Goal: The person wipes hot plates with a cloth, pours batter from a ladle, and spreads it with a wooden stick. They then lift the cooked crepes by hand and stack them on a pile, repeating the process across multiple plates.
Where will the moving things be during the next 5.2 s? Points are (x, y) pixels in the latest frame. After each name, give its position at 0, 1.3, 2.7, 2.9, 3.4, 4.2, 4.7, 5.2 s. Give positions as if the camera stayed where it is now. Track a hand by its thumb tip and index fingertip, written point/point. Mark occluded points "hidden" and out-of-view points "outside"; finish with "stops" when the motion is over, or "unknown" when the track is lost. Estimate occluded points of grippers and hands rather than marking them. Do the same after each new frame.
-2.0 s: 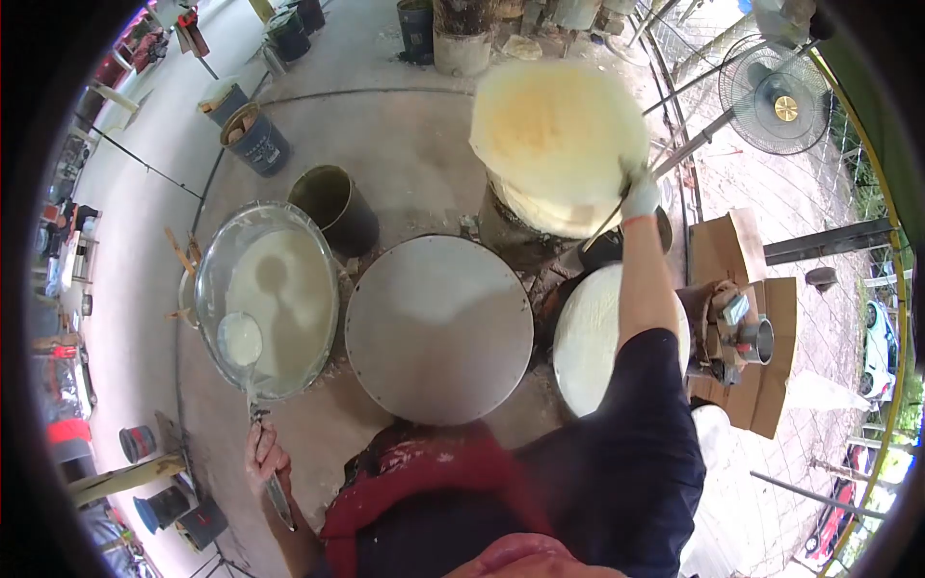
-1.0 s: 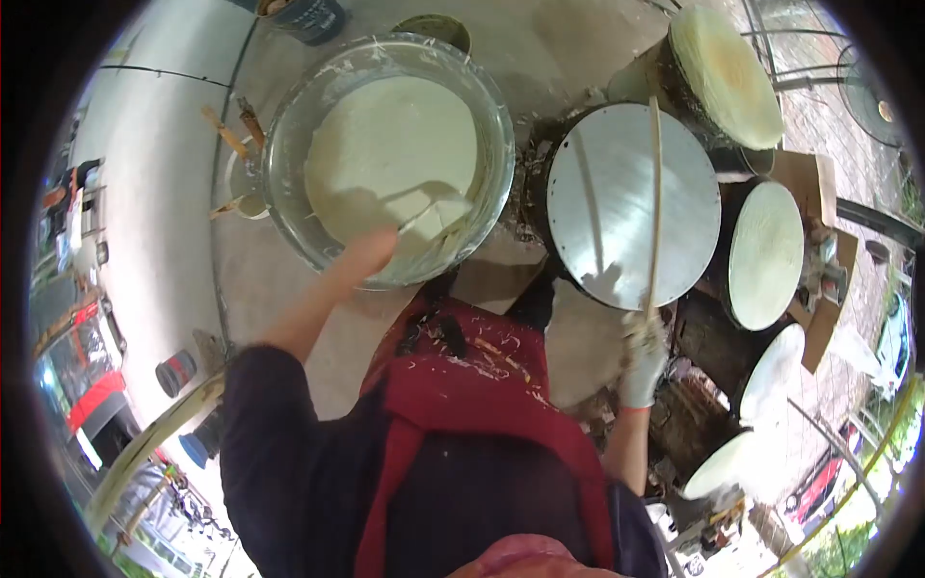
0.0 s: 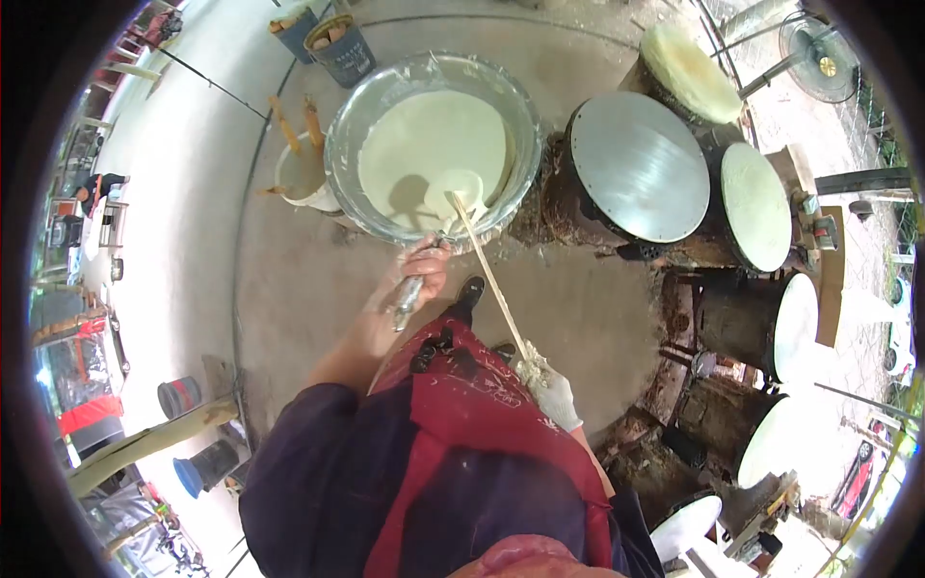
metal ladle: (441, 234) (698, 151) (581, 125) (581, 139) (578, 152) (590, 134) (613, 223) (461, 163)
wooden spreading stick: (491, 286) (706, 188) (688, 161) (677, 147) (683, 138) (670, 144) (695, 220) (635, 188)
left hand: (426, 234)/(440, 245) (700, 159)/(695, 169) (591, 157)/(591, 169) (591, 173)/(593, 183) (595, 187)/(595, 197) (590, 156)/(577, 151) (597, 251)/(588, 250) (470, 202)/(471, 213)
right hand: (526, 369)/(529, 354) (700, 241)/(713, 234) (701, 204)/(698, 198) (706, 197)/(700, 188) (708, 183)/(701, 172) (709, 173)/(694, 165) (714, 251)/(700, 245) (628, 228)/(624, 239)

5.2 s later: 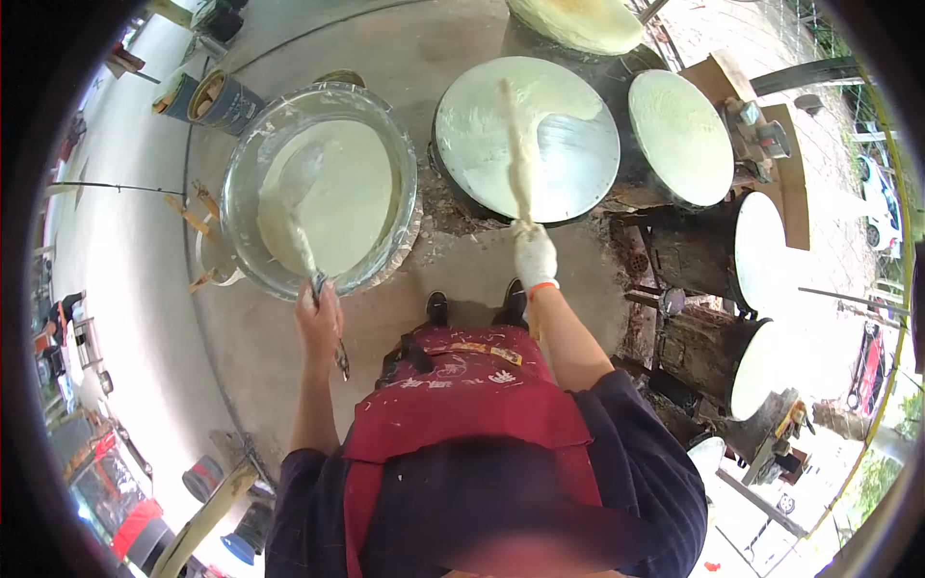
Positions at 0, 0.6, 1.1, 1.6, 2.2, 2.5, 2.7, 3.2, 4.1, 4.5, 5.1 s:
metal ladle: (305, 249) (389, 250) (456, 239) (465, 233) (573, 90) (563, 127) (538, 146) (628, 143) (723, 508) (720, 491) (753, 454)
wooden spreading stick: (519, 173) (564, 184) (575, 186) (582, 116) (616, 164) (591, 190) (601, 181) (580, 251) (671, 519) (663, 498) (670, 506)
left hand: (328, 282)/(333, 293) (414, 289)/(416, 303) (482, 279)/(483, 290) (492, 279)/(493, 287) (578, 108)/(570, 121) (566, 145)/(562, 154) (543, 159)/(544, 167) (599, 140)/(610, 159) (720, 509)/(717, 508) (715, 489)/(716, 484) (747, 450)/(746, 448)
right hand: (520, 222)/(522, 233) (578, 230)/(575, 237) (616, 234)/(617, 222) (609, 160)/(613, 139) (639, 215)/(632, 209) (594, 234)/(588, 228) (597, 232)/(595, 223) (586, 276)/(585, 259) (661, 514)/(657, 520) (659, 487)/(655, 492) (662, 502)/(660, 503)

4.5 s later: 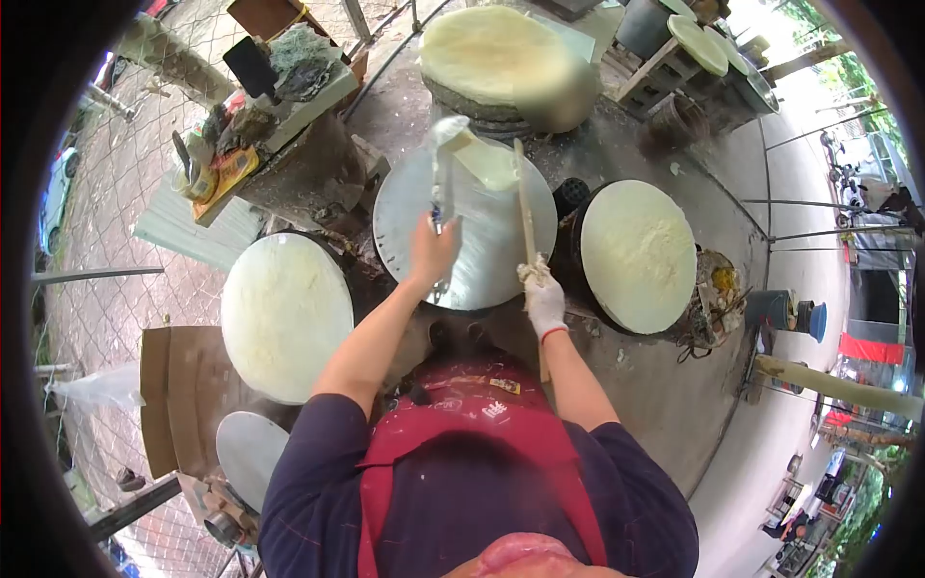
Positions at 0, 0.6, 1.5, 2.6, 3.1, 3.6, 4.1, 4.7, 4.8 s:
metal ladle: (438, 191) (343, 264) (365, 324) (385, 273) (440, 339) (325, 390) (378, 382) (434, 337) (436, 333)
wooden spreading stick: (528, 231) (529, 209) (476, 214) (474, 205) (528, 270) (481, 281) (517, 264) (540, 249) (531, 209)
left hand: (451, 221)/(440, 216) (365, 306)/(368, 315) (399, 349)/(405, 359) (397, 307)/(385, 311) (438, 383)/(431, 383) (349, 425)/(351, 427) (406, 418)/(408, 420) (463, 382)/(464, 385) (463, 376)/(464, 379)
right hand: (528, 275)/(535, 259) (542, 250)/(540, 238) (528, 235)/(515, 233) (529, 204)/(516, 205) (558, 308)/(546, 311) (480, 319)/(480, 326) (528, 294)/(527, 306) (567, 285)/(572, 266) (560, 245)/(566, 231)

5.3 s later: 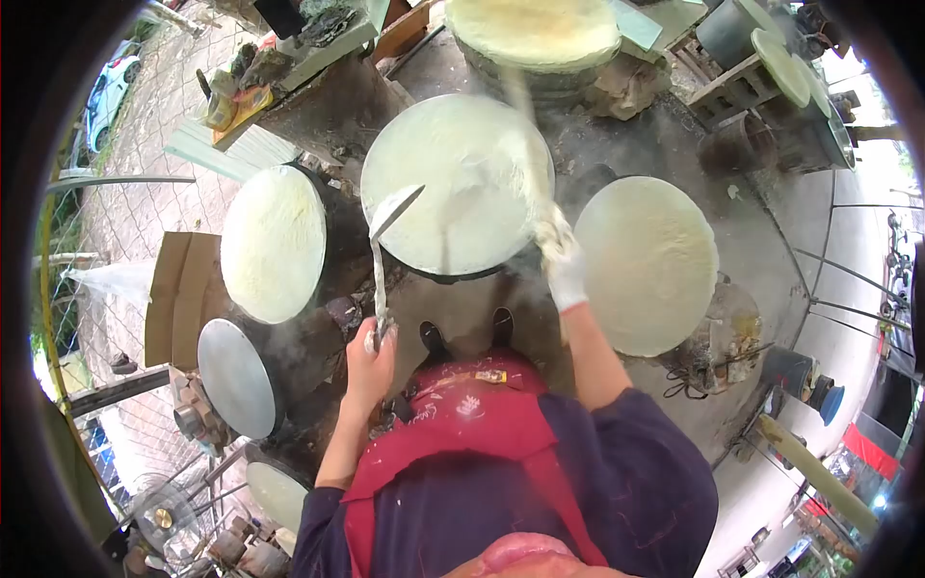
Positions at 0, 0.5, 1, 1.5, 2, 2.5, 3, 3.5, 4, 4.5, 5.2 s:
metal ladle: (379, 279) (394, 270) (449, 181) (431, 236) (379, 271) (351, 287) (362, 301) (338, 305) (284, 289) (235, 295) (241, 402)
wooden spreading stick: (538, 181) (524, 235) (539, 260) (455, 237) (508, 277) (668, 361) (619, 251) (720, 217) (696, 182) outside (456, 33)
round golden crepe: (645, 266) (645, 266) (645, 266) (645, 266) (645, 266) (645, 266) (645, 266) (628, 257) (647, 268) (682, 113) (525, 14)
left hand: (390, 332)/(391, 329) (409, 313)/(412, 317) (452, 192)/(449, 200) (443, 228)/(443, 234) (356, 288)/(371, 296) (312, 322)/(323, 339) (324, 336)/(360, 329) (303, 349)/(332, 346) (264, 324)/(282, 323) (232, 326)/(243, 321) (249, 436)/(249, 419)
right hand: (545, 232)/(546, 213) (545, 267)/(535, 264) (539, 299)/(544, 284) (474, 299)/(471, 289) (520, 307)/(522, 286) (640, 366)/(646, 360) (623, 314)/(639, 298) (706, 266)/(712, 254) (713, 268)/(725, 244) outside (516, 41)/(509, 28)

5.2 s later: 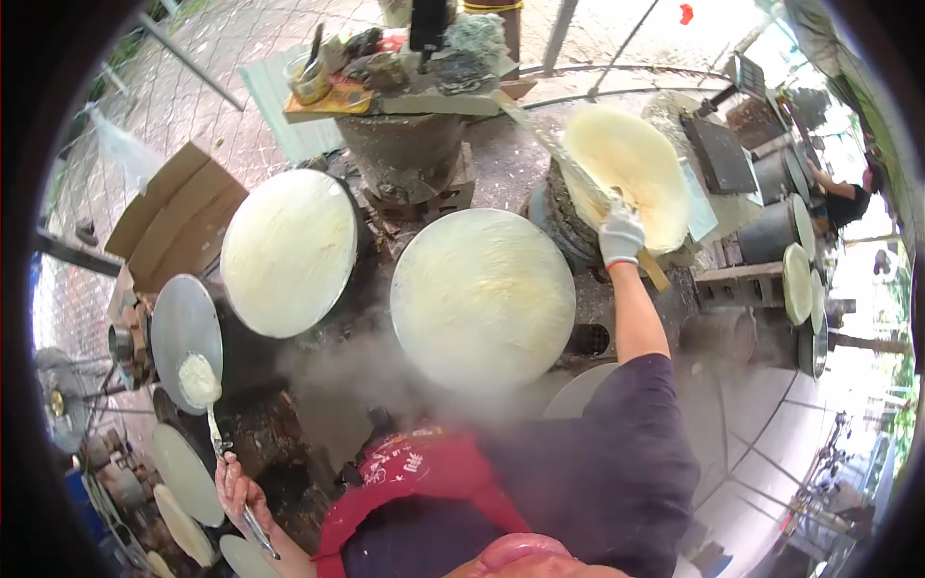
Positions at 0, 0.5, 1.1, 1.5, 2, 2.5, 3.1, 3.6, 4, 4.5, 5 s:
metal ladle: (215, 433) (219, 493) outside outside outside outside outside (200, 494) (150, 335) (147, 331) (134, 361)
wooden spreading stick: (571, 171) (528, 175) (282, 543) (310, 560) (357, 577) outside (289, 557) (265, 398) (200, 297) (191, 316) (179, 304)
round golden crepe: (630, 176) (620, 148) stops
left hand: (214, 467)/(223, 457) (231, 510)/(233, 503) outside outside outside outside outside (209, 508)/(214, 508) (151, 336)/(162, 339) (157, 341)/(157, 343) (143, 374)/(146, 376)
right hand: (615, 215)/(617, 196) (541, 217)/(556, 196) (304, 538)/(288, 529) (325, 564)/(315, 555) (364, 572)/(362, 564) outside (326, 567)/(314, 551) (314, 441)/(310, 419) (233, 326)/(232, 309) (200, 328)/(202, 325) (187, 321)/(194, 316)

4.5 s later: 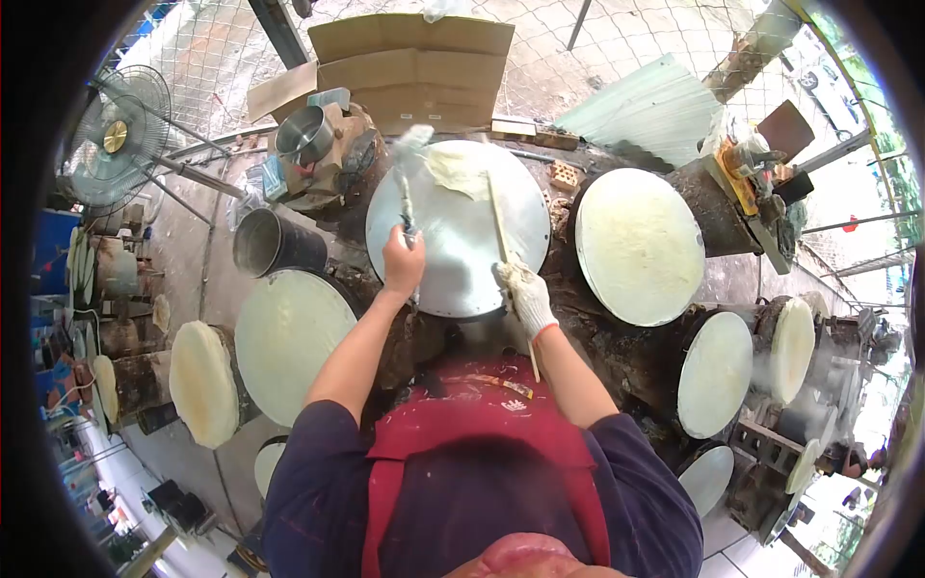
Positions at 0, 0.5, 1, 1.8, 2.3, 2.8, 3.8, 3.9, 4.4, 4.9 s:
metal ladle: (406, 202) (361, 229) (342, 264) (361, 311) (363, 325) (361, 272) (314, 347) (317, 360) (367, 355) (436, 329)
wooden spreading stick: (503, 246) (497, 218) (503, 203) (463, 197) (460, 228) (487, 208) (405, 293) (436, 280) (483, 265) (515, 239)
left hand: (418, 231)/(412, 231) (374, 264)/(374, 270) (372, 297)/(377, 305) (386, 337)/(392, 348) (389, 348)/(393, 360) (375, 298)/(368, 307) (334, 386)/(334, 386) (334, 395)/(335, 397) (384, 399)/(384, 399) (454, 375)/(454, 372)
right hand: (515, 274)/(512, 269) (508, 253)/(511, 251) (527, 241)/(525, 233) (524, 220)/(519, 216) (526, 227)/(520, 222) (531, 204)/(521, 197) (414, 326)/(421, 326) (440, 326)/(448, 325) (498, 317)/(505, 322) (545, 293)/(546, 294)

